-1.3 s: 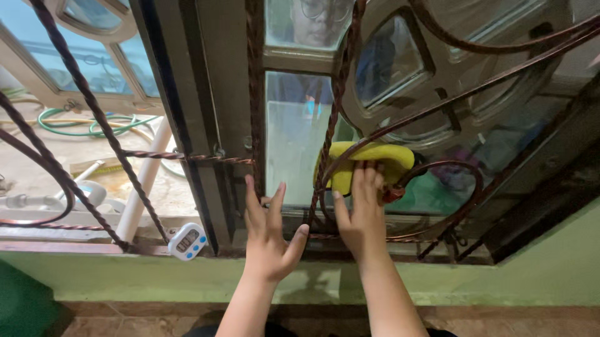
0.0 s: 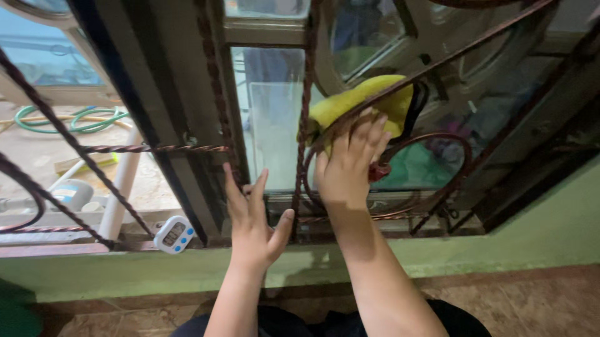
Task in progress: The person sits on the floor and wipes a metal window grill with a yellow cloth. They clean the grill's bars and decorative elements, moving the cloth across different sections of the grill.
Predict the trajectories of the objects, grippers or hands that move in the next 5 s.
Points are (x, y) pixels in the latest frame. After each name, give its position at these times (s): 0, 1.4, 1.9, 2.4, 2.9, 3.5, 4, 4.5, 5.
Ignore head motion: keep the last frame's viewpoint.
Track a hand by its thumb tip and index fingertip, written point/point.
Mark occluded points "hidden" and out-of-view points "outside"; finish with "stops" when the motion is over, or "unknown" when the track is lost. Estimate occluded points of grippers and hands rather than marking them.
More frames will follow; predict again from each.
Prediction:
yellow cloth with black trim: (366, 112) (360, 243) (356, 273) (357, 254) (361, 261) (515, 67) (391, 64) (391, 55) (345, 50)
left hand: (290, 210)/(262, 172) (386, 304)/(360, 256) (329, 281)/(333, 256) (366, 314)/(369, 274) outside/(398, 309) (323, 155)/(303, 130) (317, 155)/(302, 135) stops
right hand: (323, 149)/(348, 111) (366, 282)/(375, 240) (391, 273)/(373, 249) (384, 283)/(373, 245) (400, 268)/(355, 254) (438, 122)/(480, 72) (355, 135)/(352, 72) (339, 116)/(346, 55) (339, 100)/(306, 70)

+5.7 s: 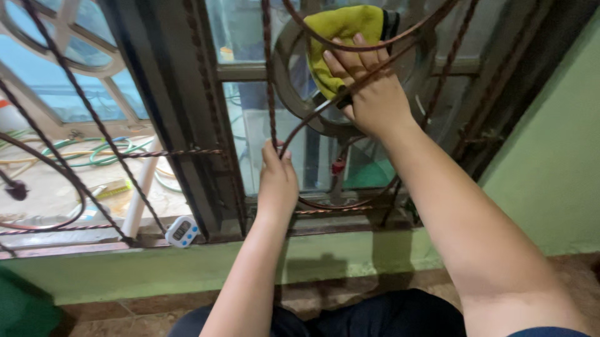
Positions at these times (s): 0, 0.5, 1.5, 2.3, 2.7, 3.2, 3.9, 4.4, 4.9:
yellow cloth with black trim: (349, 47) (414, 38) (403, 45) (400, 71) (476, 19) outside (368, 4) outside outside
left hand: (287, 155)/(275, 140) (287, 155)/(277, 143) (286, 155)/(275, 140) (286, 156)/(277, 146) (313, 138)/(276, 102) (339, 89)/(323, 25) (330, 80)/(324, 33) (325, 88)/(322, 42) (326, 67)/(322, 17)
right hand: (341, 101)/(326, 54) (395, 75)/(404, 38) (356, 80)/(376, 27) (390, 110)/(394, 79) (452, 43)/(476, 6) (334, 42)/(354, 19) (335, 46)/(341, 15) (338, 30)/outside (340, 33)/(354, 27)

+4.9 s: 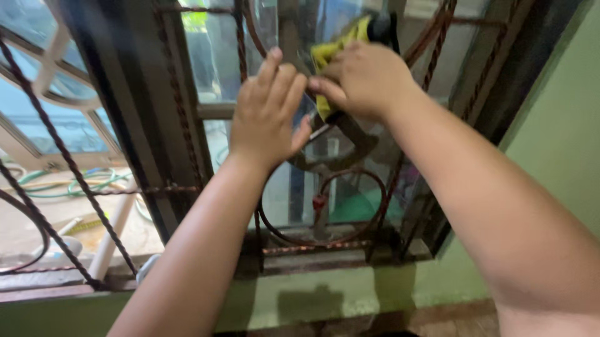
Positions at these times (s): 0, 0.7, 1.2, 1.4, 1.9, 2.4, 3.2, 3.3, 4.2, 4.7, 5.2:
yellow cloth with black trim: (349, 56) (344, 88) (342, 65) (356, 55) (346, 59) (338, 72) (336, 52) (336, 60) (358, 35) (340, 56) (344, 56)
left hand: (306, 118)/(299, 77) (305, 141)/(298, 102) (308, 138)/(301, 97) (310, 120)/(301, 77) (307, 128)/(297, 86) (311, 150)/(304, 110) (309, 132)/(301, 91) (306, 131)/(298, 89) (312, 105)/(301, 56) (305, 131)/(297, 93) (309, 146)/(303, 107)
right hand: (317, 89)/(331, 83) (311, 108)/(335, 109) (308, 104)/(323, 86) (314, 87)/(339, 80) (305, 93)/(323, 81) (308, 118)/(309, 79) (304, 97)/(306, 60) (305, 96)/(314, 78) (316, 68)/(340, 66) (326, 71)/(335, 55) (318, 83)/(346, 29)

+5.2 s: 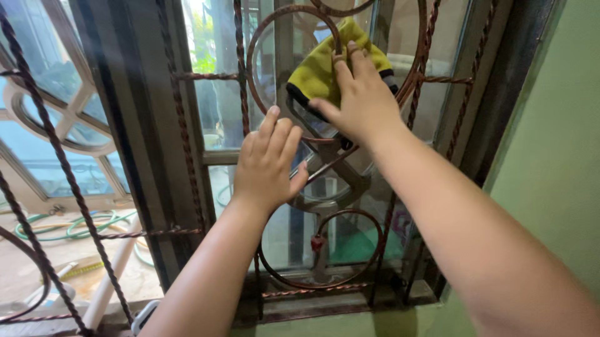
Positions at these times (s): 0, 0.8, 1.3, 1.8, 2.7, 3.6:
yellow cloth with black trim: (337, 75) (333, 40) (351, 60) (430, 99) (453, 78) (450, 84)
left hand: (304, 162)/(297, 124) (261, 136)/(259, 93) (269, 130)/(286, 94) (285, 137)/(291, 97) (287, 137)/(288, 94) (284, 140)/(290, 100)
right hand: (313, 100)/(338, 49) (322, 91)/(306, 32) (364, 91)/(346, 76) (381, 159)/(422, 94) (402, 124)/(441, 82) (398, 124)/(438, 88)

